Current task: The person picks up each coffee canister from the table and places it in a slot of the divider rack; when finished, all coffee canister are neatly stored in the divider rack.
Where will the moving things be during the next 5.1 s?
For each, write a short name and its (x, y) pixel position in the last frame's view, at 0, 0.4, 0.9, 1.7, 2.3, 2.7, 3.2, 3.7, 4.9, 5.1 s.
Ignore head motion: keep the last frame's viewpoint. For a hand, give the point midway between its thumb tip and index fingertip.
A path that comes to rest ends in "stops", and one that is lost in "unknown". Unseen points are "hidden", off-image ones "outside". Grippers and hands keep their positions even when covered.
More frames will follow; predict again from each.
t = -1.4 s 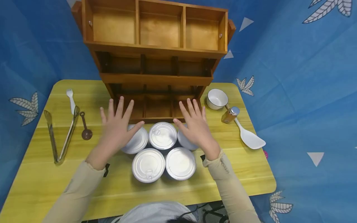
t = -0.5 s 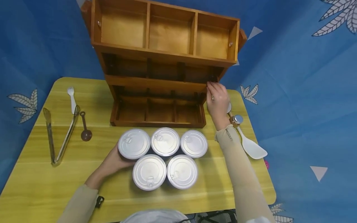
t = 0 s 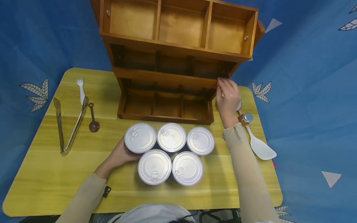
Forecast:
brown coffee canister with silver lid: (140, 139) (139, 138) (130, 134) (134, 104) (138, 97) stops
left hand: (142, 142) (141, 141) (132, 134) (136, 103) (139, 97) (140, 97) (140, 99) (136, 121) (171, 140) (171, 140)

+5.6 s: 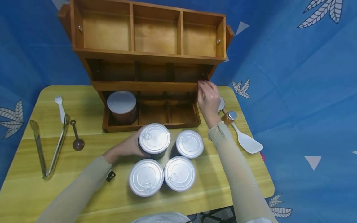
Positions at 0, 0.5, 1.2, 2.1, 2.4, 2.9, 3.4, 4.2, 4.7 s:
brown coffee canister with silver lid: (155, 141) (152, 124) (156, 111) (156, 107) stops
brown coffee canister with silver lid: (188, 144) (188, 144) (188, 144) (188, 144) (188, 144) (188, 144) (188, 144) (189, 143) (180, 128)
left hand: (154, 140) (151, 124) (156, 107) (155, 104) (155, 106) (153, 124) (179, 139) (187, 145) (178, 128)

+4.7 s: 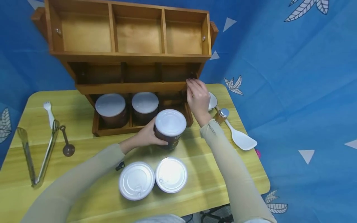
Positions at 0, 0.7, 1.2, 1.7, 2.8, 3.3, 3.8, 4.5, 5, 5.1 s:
brown coffee canister with silver lid: (170, 128) (173, 115) (176, 108) stops
blue canister with silver lid: (137, 181) (137, 181) (137, 181) (137, 181) (137, 181) (137, 181) (137, 181) (136, 179) (123, 171) (119, 167)
left hand: (169, 128) (172, 114) (176, 107) (175, 104) (166, 121) (124, 150) (126, 176) (136, 178) (124, 171) (120, 167)

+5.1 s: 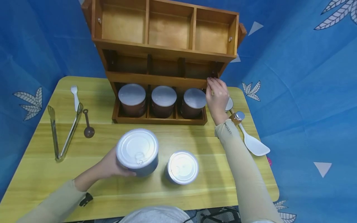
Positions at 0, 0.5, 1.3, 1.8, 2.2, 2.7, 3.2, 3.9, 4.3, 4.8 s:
blue canister with silver lid: (138, 153) (117, 103) (95, 4) (113, 6) (117, 10) (118, 11) stops
left hand: (138, 154) (120, 105) outside (111, 2) (118, 11) (119, 14) (120, 48) (170, 165) (178, 169) (181, 169)

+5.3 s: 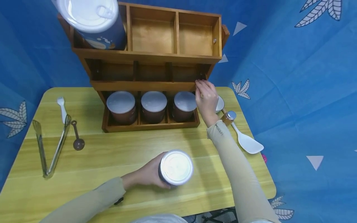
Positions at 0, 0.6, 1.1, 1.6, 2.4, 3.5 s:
blue canister with silver lid: (176, 168) (162, 131) (140, 54) (150, 23) (154, 18) (157, 21)
left hand: (175, 169) (160, 131) (145, 60) (152, 26) (155, 24) (153, 27)

